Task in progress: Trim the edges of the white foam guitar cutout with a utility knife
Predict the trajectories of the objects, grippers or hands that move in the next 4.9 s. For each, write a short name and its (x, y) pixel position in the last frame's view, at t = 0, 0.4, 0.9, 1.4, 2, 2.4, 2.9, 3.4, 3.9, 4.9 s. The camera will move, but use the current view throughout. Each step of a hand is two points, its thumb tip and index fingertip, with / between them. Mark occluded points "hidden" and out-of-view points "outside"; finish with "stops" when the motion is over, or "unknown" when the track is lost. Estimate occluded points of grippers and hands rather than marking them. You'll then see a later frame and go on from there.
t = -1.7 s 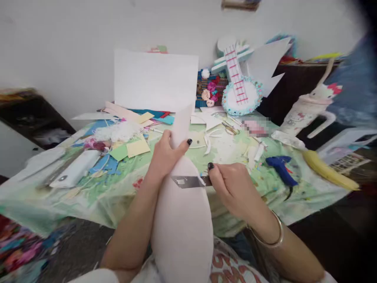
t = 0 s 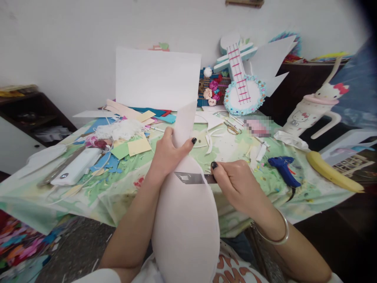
white foam guitar cutout: (186, 208) (187, 208) (186, 208) (189, 205) (189, 205) (190, 205) (189, 204) (190, 204) (190, 204) (187, 196)
green and black utility knife: (210, 178) (209, 176) (216, 174) (212, 173) (214, 172) (211, 169) (214, 168) (210, 166) (213, 166) (205, 148)
left hand: (191, 140)/(178, 140) (193, 140)/(180, 139) (193, 140)/(179, 140) (198, 141)/(184, 140) (188, 130)/(183, 143) (189, 129)/(183, 143) (189, 131)/(183, 143) (192, 132)/(187, 144) (189, 131)/(185, 142) (184, 124)/(182, 135)
right hand: (214, 166)/(228, 185) (212, 162)/(224, 182) (218, 164)/(231, 180) (213, 161)/(227, 180) (216, 162)/(229, 178) (213, 158)/(227, 176) (215, 160)/(227, 175) (211, 158)/(223, 172) (214, 159)/(225, 173) (192, 154)/(189, 151)

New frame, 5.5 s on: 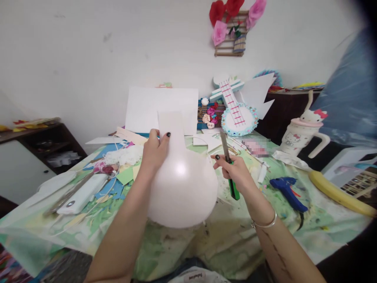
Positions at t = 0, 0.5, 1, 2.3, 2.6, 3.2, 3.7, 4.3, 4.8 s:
white foam guitar cutout: (181, 179) (182, 175) (196, 141) (192, 141) (198, 133) (169, 133) stops
green and black utility knife: (230, 167) (227, 168) hidden (221, 148) (219, 149) (197, 169) stops
left hand: (169, 133)/(164, 137) (164, 133)/(165, 139) (169, 146)/(166, 142) (174, 147)/(167, 141) (197, 154)/(198, 154) (173, 142)/(179, 147) (173, 143)/(179, 149) stops

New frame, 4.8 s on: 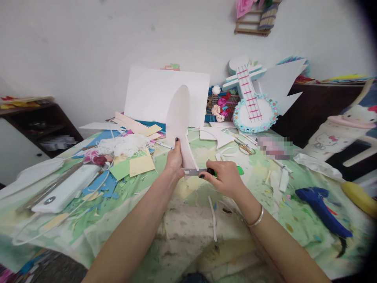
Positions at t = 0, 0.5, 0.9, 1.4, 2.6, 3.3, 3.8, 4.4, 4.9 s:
white foam guitar cutout: (178, 123) (181, 122) (184, 122) (186, 122) (177, 127) (179, 127) (179, 127) (179, 126) (177, 124)

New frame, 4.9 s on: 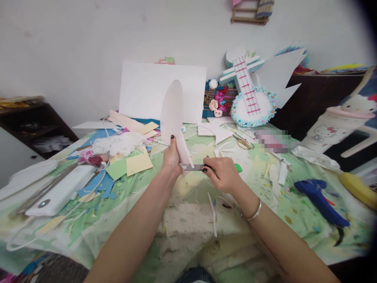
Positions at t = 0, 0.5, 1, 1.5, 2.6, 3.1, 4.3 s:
white foam guitar cutout: (173, 120) (173, 121) (178, 121) (182, 123) (182, 123) (187, 125) (190, 124)
left hand: (174, 135)/(182, 143) (176, 135)/(182, 146) (180, 137)/(185, 149) (182, 139)/(188, 152) (180, 138)/(187, 149) (185, 141)/(190, 153) (187, 140)/(192, 152)

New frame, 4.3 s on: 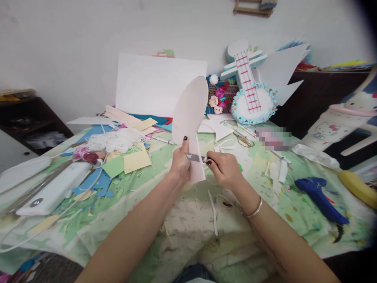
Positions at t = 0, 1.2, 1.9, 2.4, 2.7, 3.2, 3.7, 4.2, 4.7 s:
white foam guitar cutout: (190, 119) (195, 121) (197, 122) (198, 123) (198, 123) (205, 126) stops
green and black utility knife: (209, 160) (210, 157) (212, 157) (215, 154) (215, 154) (214, 155) (214, 153) (216, 151) (218, 151)
left hand: (187, 137)/(193, 149) (193, 138)/(195, 152) (198, 139)/(198, 154) (197, 138)/(200, 153) (196, 139)/(201, 153) (200, 144)/(202, 157) stops
right hand: (205, 160)/(212, 167) (207, 158)/(210, 164) (208, 156)/(214, 163) (211, 153)/(217, 161) (211, 153)/(218, 161) (210, 154)/(215, 162) (211, 153)/(217, 161) (214, 151)/(220, 159) (216, 149)/(220, 157)

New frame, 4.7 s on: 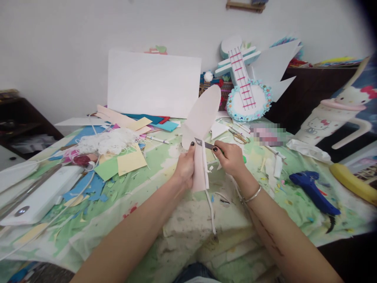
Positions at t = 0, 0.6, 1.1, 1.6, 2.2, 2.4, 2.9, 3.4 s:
white foam guitar cutout: (200, 126) (199, 126) (192, 125) (180, 117) (178, 101) (176, 99) (180, 114) (171, 117)
green and black utility knife: (214, 149) (213, 148) (215, 143) (231, 140) (211, 151) (211, 151) (202, 163) (200, 166)
left hand: (196, 144)/(200, 156) (197, 143)/(203, 154) (192, 141)/(199, 151) (186, 137)/(186, 139) (178, 131)/(186, 130) (179, 130)/(200, 131) (178, 132)/(185, 144) (169, 131)/(182, 141)
right hand: (212, 147)/(216, 155) (211, 147)/(214, 154) (214, 143)/(216, 151) (217, 142)/(220, 147) (205, 157)/(203, 153) (204, 158)/(201, 153) (195, 170)/(191, 164) (194, 169)/(191, 163)

